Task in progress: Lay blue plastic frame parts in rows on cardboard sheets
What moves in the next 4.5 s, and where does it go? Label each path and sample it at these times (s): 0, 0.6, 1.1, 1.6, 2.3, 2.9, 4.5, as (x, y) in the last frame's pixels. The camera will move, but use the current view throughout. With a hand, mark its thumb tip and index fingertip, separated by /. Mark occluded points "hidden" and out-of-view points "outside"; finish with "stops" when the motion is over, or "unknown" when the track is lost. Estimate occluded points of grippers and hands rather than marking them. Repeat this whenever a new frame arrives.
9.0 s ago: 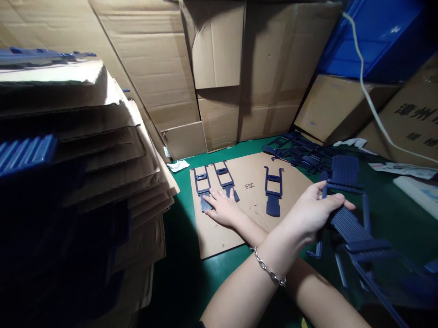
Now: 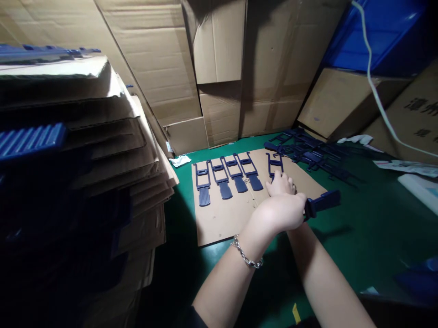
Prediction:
blue plastic frame part: (276, 169) (265, 168) (264, 164) stops
bunch of blue plastic frames: hidden hidden (272, 192) (281, 207) (276, 208) (270, 210) (268, 211)
small bunch of blue plastic frames: hidden hidden (289, 150) (304, 157) (336, 130) (307, 191) hidden
right hand: (270, 179)/(273, 174) (270, 178)/(269, 172) (288, 149)/(282, 147) (309, 157)/(301, 154) (346, 129)/(346, 119) (300, 167)/(302, 166) (291, 156)/(290, 153)

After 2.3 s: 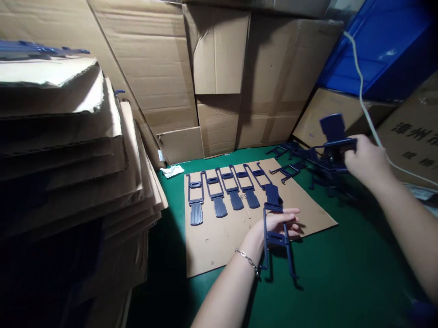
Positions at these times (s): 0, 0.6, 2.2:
bunch of blue plastic frames: (276, 232) (270, 234) (268, 235)
small bunch of blue plastic frames: (337, 150) (311, 217) hidden
left hand: (296, 217)/(298, 211) (288, 211)/(302, 213) (293, 224)/(298, 209)
right hand: (347, 151)/(346, 141) (304, 190)/(304, 187) (290, 173)/(289, 169)

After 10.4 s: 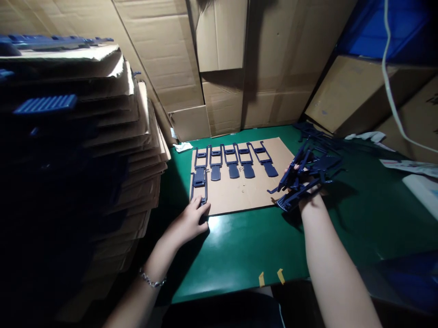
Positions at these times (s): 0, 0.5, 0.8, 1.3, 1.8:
bunch of blue plastic frames: (305, 178) (275, 189) (275, 188) (293, 183) (297, 180)
blue plastic frame part: hidden (255, 192) (244, 198) (204, 192) (212, 186)
left hand: (203, 222)/(210, 205) (238, 210)/(237, 203) (248, 219)/(249, 215) (202, 216)/(201, 194) (210, 209)/(211, 189)
right hand: (295, 165)/(293, 166) (259, 180)/(257, 180) (255, 185)/(250, 182) (276, 172)/(270, 164) (281, 170)/(274, 163)

